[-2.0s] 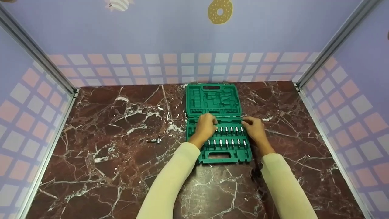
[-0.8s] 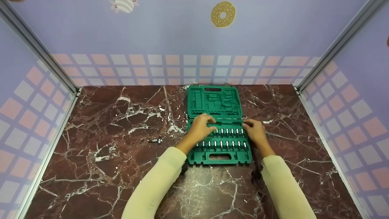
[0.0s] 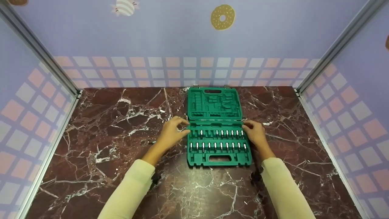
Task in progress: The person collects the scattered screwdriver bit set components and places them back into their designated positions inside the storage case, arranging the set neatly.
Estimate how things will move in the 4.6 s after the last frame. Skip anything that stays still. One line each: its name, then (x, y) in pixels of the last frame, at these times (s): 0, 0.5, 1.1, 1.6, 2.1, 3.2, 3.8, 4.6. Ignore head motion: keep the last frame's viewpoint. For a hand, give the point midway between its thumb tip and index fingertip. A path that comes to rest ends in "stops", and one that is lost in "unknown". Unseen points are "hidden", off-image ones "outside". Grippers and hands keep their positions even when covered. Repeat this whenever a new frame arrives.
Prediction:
silver screwdriver bit socket: hidden hidden hidden (154, 142) (153, 141) (169, 132) (189, 127) (206, 125)
left hand: (188, 125) (168, 128) (155, 135) (154, 139) (153, 139) (170, 130) (190, 126) (208, 124)

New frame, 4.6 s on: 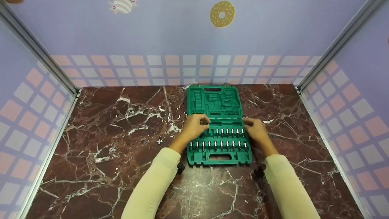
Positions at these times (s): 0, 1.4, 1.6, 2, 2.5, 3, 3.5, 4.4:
silver screwdriver bit socket: (206, 124) (212, 131) stops
left hand: (208, 122) (212, 125) (211, 125) (211, 125) (209, 123) (200, 120) (182, 121) (160, 135)

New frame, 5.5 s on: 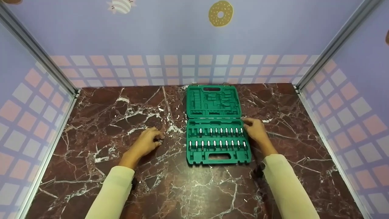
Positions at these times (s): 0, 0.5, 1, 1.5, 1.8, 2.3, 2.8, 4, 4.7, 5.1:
silver screwdriver bit socket: (160, 140) (161, 139) (169, 136) (182, 133) (191, 129) (201, 127) (205, 129) (205, 131) stops
left hand: (160, 139) (161, 138) (169, 135) (183, 132) (192, 129) (201, 125) (205, 127) (205, 124) (206, 123) (208, 114)
right hand: (241, 119) (241, 119) (241, 119) (241, 119) (241, 119) (241, 119) (241, 119) (241, 119) (241, 118) (235, 111)

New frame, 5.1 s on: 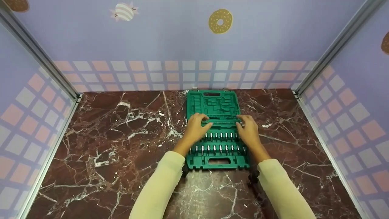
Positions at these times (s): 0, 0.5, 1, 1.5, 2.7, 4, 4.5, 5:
left hand: (208, 119) (189, 106) (187, 110) (187, 111) (187, 105) (189, 103) (187, 106) (186, 110)
right hand: (235, 116) (236, 108) (236, 112) (236, 112) (241, 105) (248, 105) (247, 108) (246, 112)

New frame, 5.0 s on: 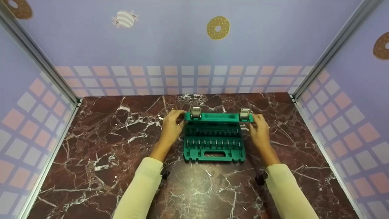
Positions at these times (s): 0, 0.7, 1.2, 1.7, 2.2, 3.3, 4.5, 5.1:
left hand: (185, 114) (185, 122) (185, 124) (184, 126) (185, 130) (185, 138) (188, 137) (190, 137)
right hand: (244, 116) (248, 120) (244, 122) (241, 125) (239, 128) (235, 136) (231, 137) (230, 138)

